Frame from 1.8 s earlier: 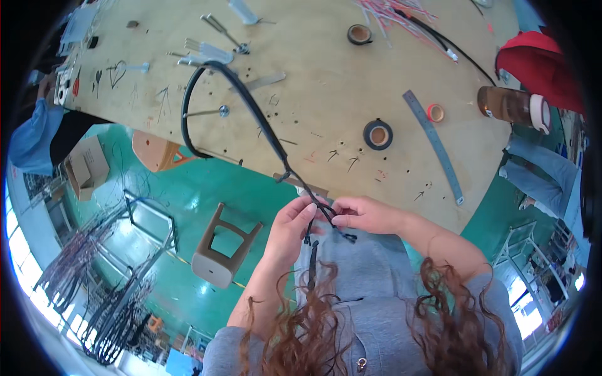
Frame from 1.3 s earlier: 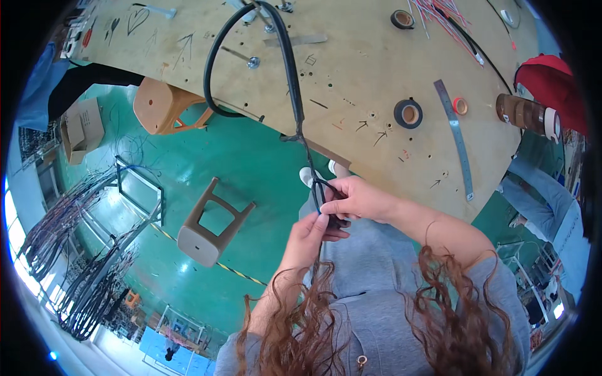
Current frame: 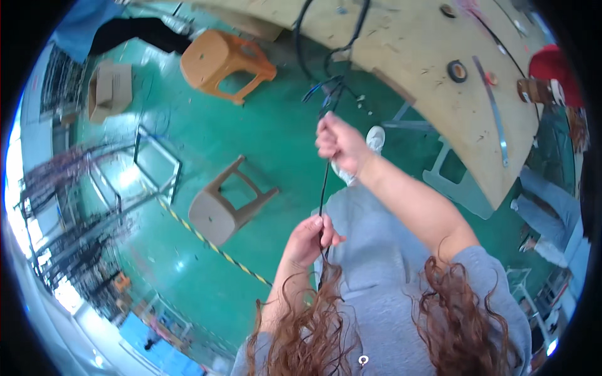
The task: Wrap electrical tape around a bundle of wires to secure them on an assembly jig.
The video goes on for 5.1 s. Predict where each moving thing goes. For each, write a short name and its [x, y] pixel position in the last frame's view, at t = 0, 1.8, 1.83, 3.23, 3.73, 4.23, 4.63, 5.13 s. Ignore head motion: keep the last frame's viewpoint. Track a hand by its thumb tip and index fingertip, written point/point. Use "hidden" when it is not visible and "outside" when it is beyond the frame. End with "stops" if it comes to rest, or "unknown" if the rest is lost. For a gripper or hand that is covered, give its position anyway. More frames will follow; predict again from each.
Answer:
black sleeved wire harness: [359, 23] outside outside outside outside outside [316, 46] [307, 42]
left hand: [317, 216]/[332, 223] [335, 232]/[337, 227] [333, 230]/[335, 224] [291, 47]/[290, 50] [250, 195]/[248, 196] [260, 199]/[272, 201] [286, 231]/[295, 220] [308, 202]/[317, 198]
right hand: [329, 113]/[326, 127] [374, 24]/[365, 35] [376, 24]/[367, 36] outside outside/[389, 1] [350, 103]/[347, 104] [301, 247]/[300, 249] [311, 236]/[308, 245]

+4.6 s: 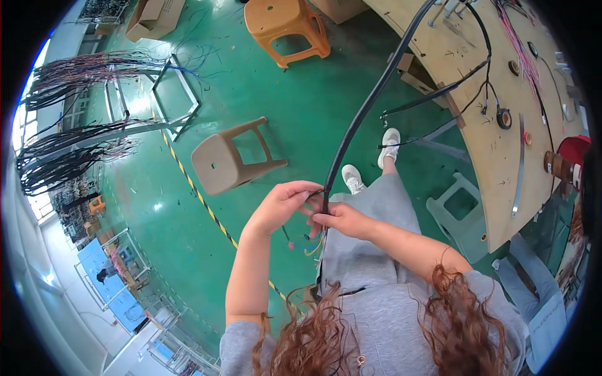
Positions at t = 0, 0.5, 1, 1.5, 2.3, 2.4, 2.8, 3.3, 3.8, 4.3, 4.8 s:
black sleeved wire harness: [406, 39] [398, 32] [390, 16] [396, 29] outside outside [423, 2] [421, 19] [437, 3] [462, 3] [463, 10]
steel ruler: [521, 164] [521, 164] [521, 164] [521, 164] [521, 164] [521, 164] [521, 164] [521, 164] [521, 164] [521, 164] [516, 150]
left hand: [308, 195]/[320, 189] [342, 175]/[348, 175] [365, 178]/[362, 174] [399, 215]/[381, 185] [306, 142]/[298, 146] [303, 139]/[295, 142] [299, 134]/[293, 115] [327, 163]/[330, 161] [325, 165]/[329, 160] [403, 48]/[401, 50] [429, 4]/[432, 8]
right hand: [315, 218]/[310, 221] [329, 211]/[319, 220] [371, 168]/[370, 161] [360, 173]/[361, 170] [389, 168]/[388, 168] [396, 158]/[398, 155] [403, 107]/[400, 109] [408, 91]/[404, 100] [392, 116]/[393, 124] [388, 106]/[380, 116] [508, 182]/[510, 182]

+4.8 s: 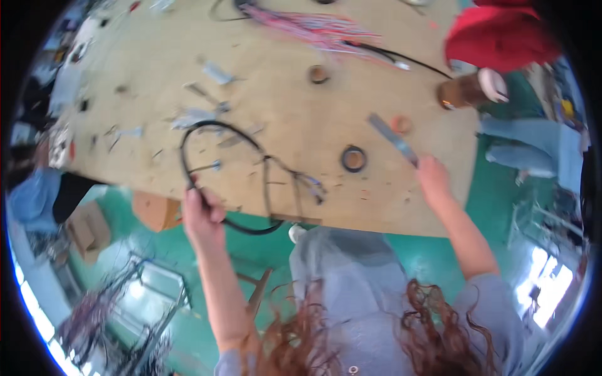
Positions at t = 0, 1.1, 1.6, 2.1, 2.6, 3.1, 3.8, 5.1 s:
black sleeved wire harness: [214, 123] [214, 115] [227, 137] [234, 149] [229, 150] [229, 150] [224, 141] [221, 135]
steel ruler: [400, 144] [297, 145] [263, 194] [273, 218] [264, 222] [267, 224] [268, 220] [371, 181]
red tape roll: [402, 124] [402, 124] [402, 124] [402, 124] [402, 124] [402, 124] [402, 124] [279, 178]
left hand: [191, 192]/[198, 177] [166, 143]/[181, 151] [230, 197]/[236, 190] [246, 203]/[257, 207] [241, 203]/[252, 208] [240, 200]/[250, 195] [234, 176]/[247, 177] [242, 174]/[255, 173]
right hand: [420, 170]/[423, 165] [295, 158]/[290, 162] [268, 207]/[263, 207] [272, 233]/[264, 230] [269, 241]/[258, 252] [268, 245]/[262, 258] [266, 244]/[263, 257] [294, 176]/[287, 186]

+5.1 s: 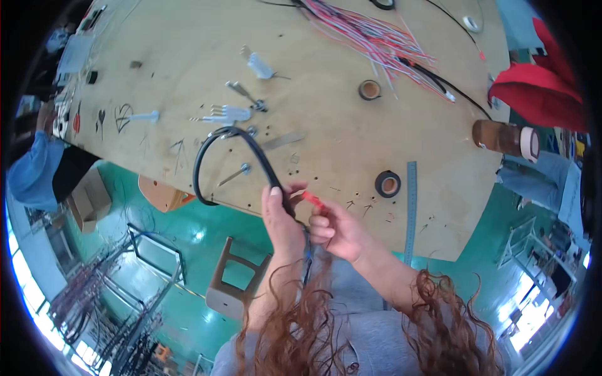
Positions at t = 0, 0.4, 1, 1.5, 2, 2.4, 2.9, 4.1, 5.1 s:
black sleeved wire harness: [252, 143] [256, 141] [256, 138] [255, 137] [256, 130] [256, 127] [252, 127] [262, 123] [264, 129]
red tape roll: [313, 200] [287, 225] [292, 220] [289, 226] [295, 185] [289, 193] [257, 210] [277, 187] hidden
left hand: [273, 190]/[287, 189] [272, 189]/[283, 197] [273, 188]/[282, 200] [273, 193]/[283, 201] [270, 197]/[272, 193] [273, 198]/[277, 189] [284, 198]/[283, 194] [287, 192]/[299, 191] [286, 189]/[289, 189]
right hand: [327, 197]/[321, 208] [301, 229]/[302, 217] [301, 224]/[302, 222] [293, 235]/[293, 230] [300, 194]/[302, 178] [290, 201]/[294, 192] [257, 216]/[265, 206] [271, 182]/[275, 166] [287, 199]/[289, 200]

